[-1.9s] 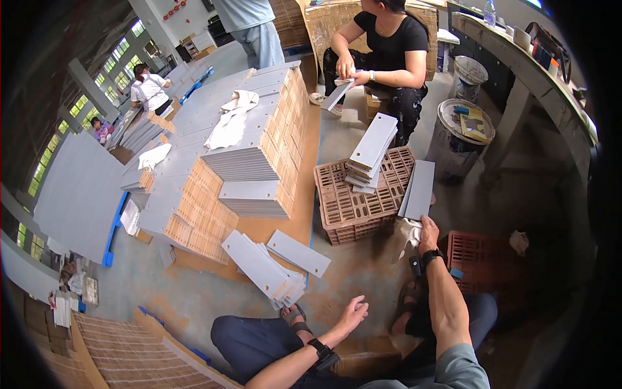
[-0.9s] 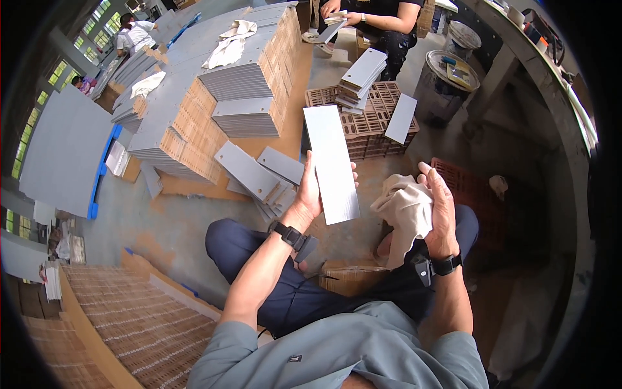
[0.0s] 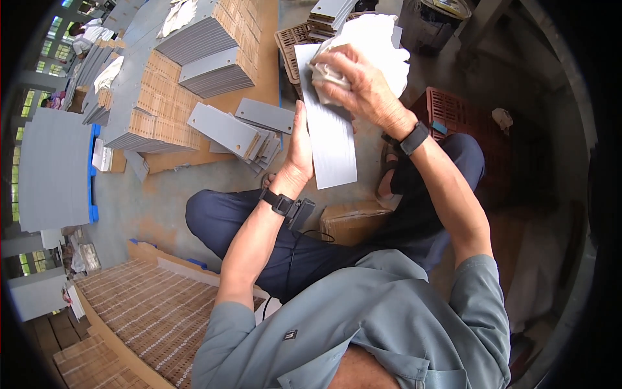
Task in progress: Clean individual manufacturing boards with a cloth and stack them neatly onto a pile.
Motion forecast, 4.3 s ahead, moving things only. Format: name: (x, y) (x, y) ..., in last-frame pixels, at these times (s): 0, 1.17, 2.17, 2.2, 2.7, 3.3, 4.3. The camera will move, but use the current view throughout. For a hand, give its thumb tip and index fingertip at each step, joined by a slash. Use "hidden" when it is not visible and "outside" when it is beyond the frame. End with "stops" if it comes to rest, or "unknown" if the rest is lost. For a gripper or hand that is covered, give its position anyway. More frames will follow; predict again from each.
grey board with two holes: (328, 122) (297, 98) (337, 139) (339, 138) (338, 137) (317, 105) (334, 105)
white cloth: (367, 53) (363, 174) (420, 59) (422, 59) (348, 81) (391, 245) (391, 255)
left hand: (295, 101)/(340, 104) (269, 96)/(284, 88) (309, 118)/(357, 121) (309, 117)/(357, 120) (309, 104)/(352, 108) (283, 85)/(329, 76) (301, 80)/(348, 74)
right hand: (326, 87)/(322, 62) (391, 147)/(387, 139) (446, 25)/(443, 18) (444, 24)/(441, 16) (327, 101)/(326, 78) (408, 284)/(406, 273) (486, 156)/(491, 152)

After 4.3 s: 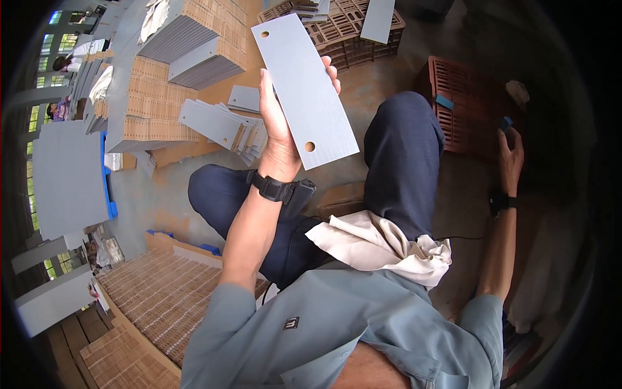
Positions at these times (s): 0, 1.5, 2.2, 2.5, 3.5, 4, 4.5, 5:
grey board with two holes: (303, 90) (345, 79) (345, 80) (346, 81) (345, 76) (338, 70) (366, 78) (371, 94)
blue sanding block: (506, 124) (434, 148) (429, 147) (431, 148) (440, 154) (435, 136) (481, 131) (484, 131)
left hand: (261, 70)/(315, 53) (295, 68)/(351, 44) (297, 69)/(349, 46) (298, 70)/(348, 45) (298, 70)/(348, 42) (299, 70)/(350, 40) (321, 73)/(379, 52) (321, 79)/(394, 74)
right hand: (499, 134)/(505, 129) (421, 157)/(440, 142) (419, 155)/(439, 144) (420, 154)/(441, 144) (434, 171)/(456, 151) (436, 158)/(449, 137) (476, 148)/(491, 132) (478, 148)/(494, 134)

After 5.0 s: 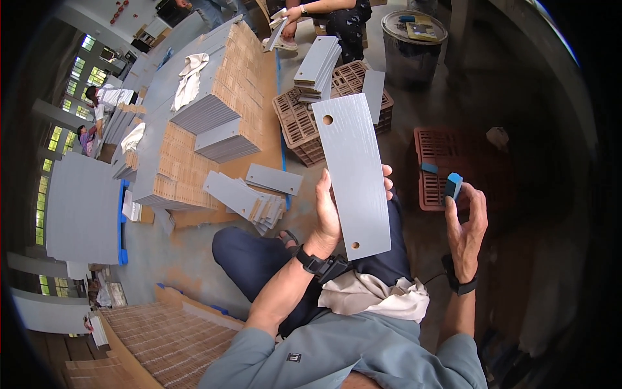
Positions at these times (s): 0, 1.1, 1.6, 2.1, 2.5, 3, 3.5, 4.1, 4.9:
grey board with two holes: (355, 175) (368, 217) (370, 218) (372, 225) (374, 225) (376, 224) (376, 225) (362, 221) (317, 174)
blue sanding block: (453, 186) (389, 128) (392, 131) (389, 144) (393, 141) (392, 142) (396, 166) (426, 117) (439, 203)
left hand: (318, 167)/(373, 156) (366, 218)/(363, 206) (369, 218)/(366, 207) (372, 223)/(371, 212) (374, 226)/(373, 213) (377, 224)/(376, 212) (377, 224)/(376, 213) (361, 214)/(363, 201) (297, 148)/(302, 142)
right hand: (450, 201)/(461, 185) (390, 149)/(392, 118) (392, 149)/(394, 120) (395, 156)/(393, 128) (398, 156)/(394, 129) (399, 156)/(395, 129) (415, 161)/(398, 144) (434, 130)/(433, 108) (431, 217)/(442, 192)

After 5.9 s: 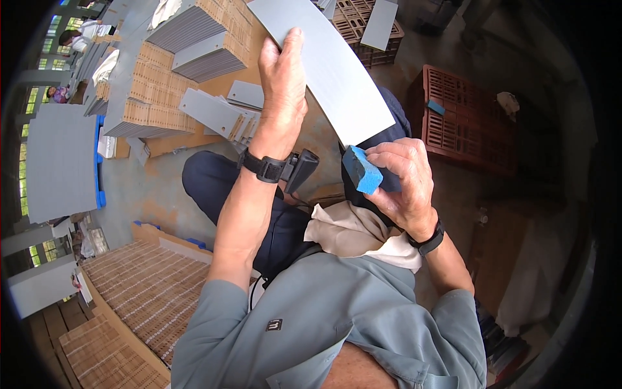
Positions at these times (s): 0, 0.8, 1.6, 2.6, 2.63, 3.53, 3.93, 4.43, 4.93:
grey board with two holes: (328, 66) (317, 61) (277, 99) (168, 81) (162, 82) (242, 88) stops
grey board with two holes: (379, 24) (379, 24) (379, 24) (379, 24) (379, 24) (379, 24) (381, 21) (388, 19) (271, 75)
blue sanding block: (362, 169) (368, 156) (474, 149) hidden hidden (473, 149) stops
left hand: (295, 32)/(298, 30) (289, 30)/(291, 24) (234, 79)/(261, 78) (202, 62)/(232, 49) (199, 61)/(227, 48) (316, 113)/(305, 84) (313, 101)/(304, 78) (302, 74)/(297, 63) (234, 66)/(283, 52)
right hand: (359, 184)/(373, 161) (374, 175)/(382, 152) (472, 153)/(480, 153) (245, 82)/(264, 66) (239, 84)/(258, 65) (280, 110)/(274, 82) (357, 40)/(385, 22) (374, 39)/(391, 40) (293, 156)/(314, 89)

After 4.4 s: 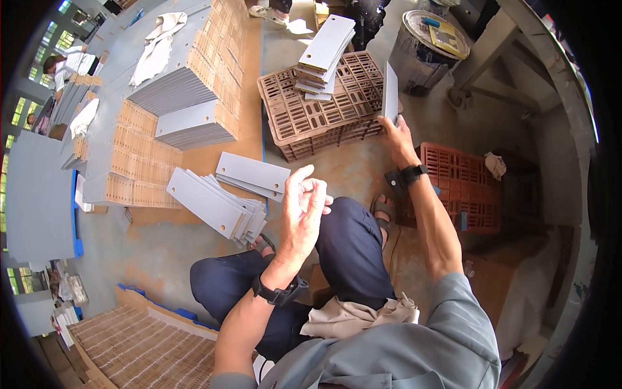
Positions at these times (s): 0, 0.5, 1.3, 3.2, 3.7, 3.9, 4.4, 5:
grey board with two holes: (391, 92) (295, 206) (284, 242) (272, 224) (292, 233) (314, 267) (329, 266) (257, 219)
white cloth: (360, 316) (360, 316) (404, 269) (389, 186) (390, 233) (372, 216) (351, 173) (393, 246)
left hand: (322, 188)/(312, 168) (252, 187)/(302, 162) (242, 212)/(298, 183) (246, 186)/(251, 171) (282, 202)/(278, 175) (296, 226)/(285, 184) (303, 206)/(308, 181) (229, 189)/(232, 175)
right hand: (379, 120)/(391, 116) (322, 290)/(340, 215) (427, 292)/(422, 280) (406, 190)/(395, 183) (336, 250)/(330, 232) (305, 234)/(298, 223) (312, 169)/(309, 150) (346, 286)/(336, 276)

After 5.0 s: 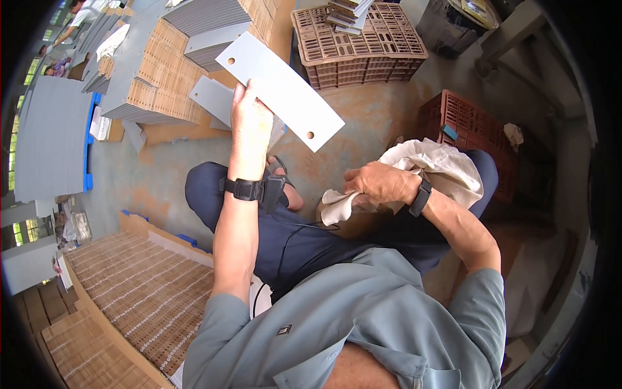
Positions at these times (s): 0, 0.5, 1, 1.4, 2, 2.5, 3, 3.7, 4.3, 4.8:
grey board with two holes: (280, 91) (265, 91) (276, 92) (240, 92) (220, 99) (266, 63) (269, 91) (286, 93) stops
white cloth: (408, 175) (387, 114) (554, 128) (509, 154) (513, 157) stops
small stack of grey boards: (350, 13) (350, 13) (350, 13) (350, 13) (350, 13) (350, 13) (350, 13) (350, 13) (350, 13) outside
left hand: (255, 79)/(259, 71) (228, 83)/(232, 73) (239, 83)/(242, 74) (204, 92)/(205, 80) (197, 95)/(197, 86) (198, 89)/(194, 87) (213, 88)/(209, 83) (246, 56)/(250, 51) outside (364, 3)/(354, 12)
right hand: (357, 205)/(347, 192) (380, 115)/(385, 97) unknown

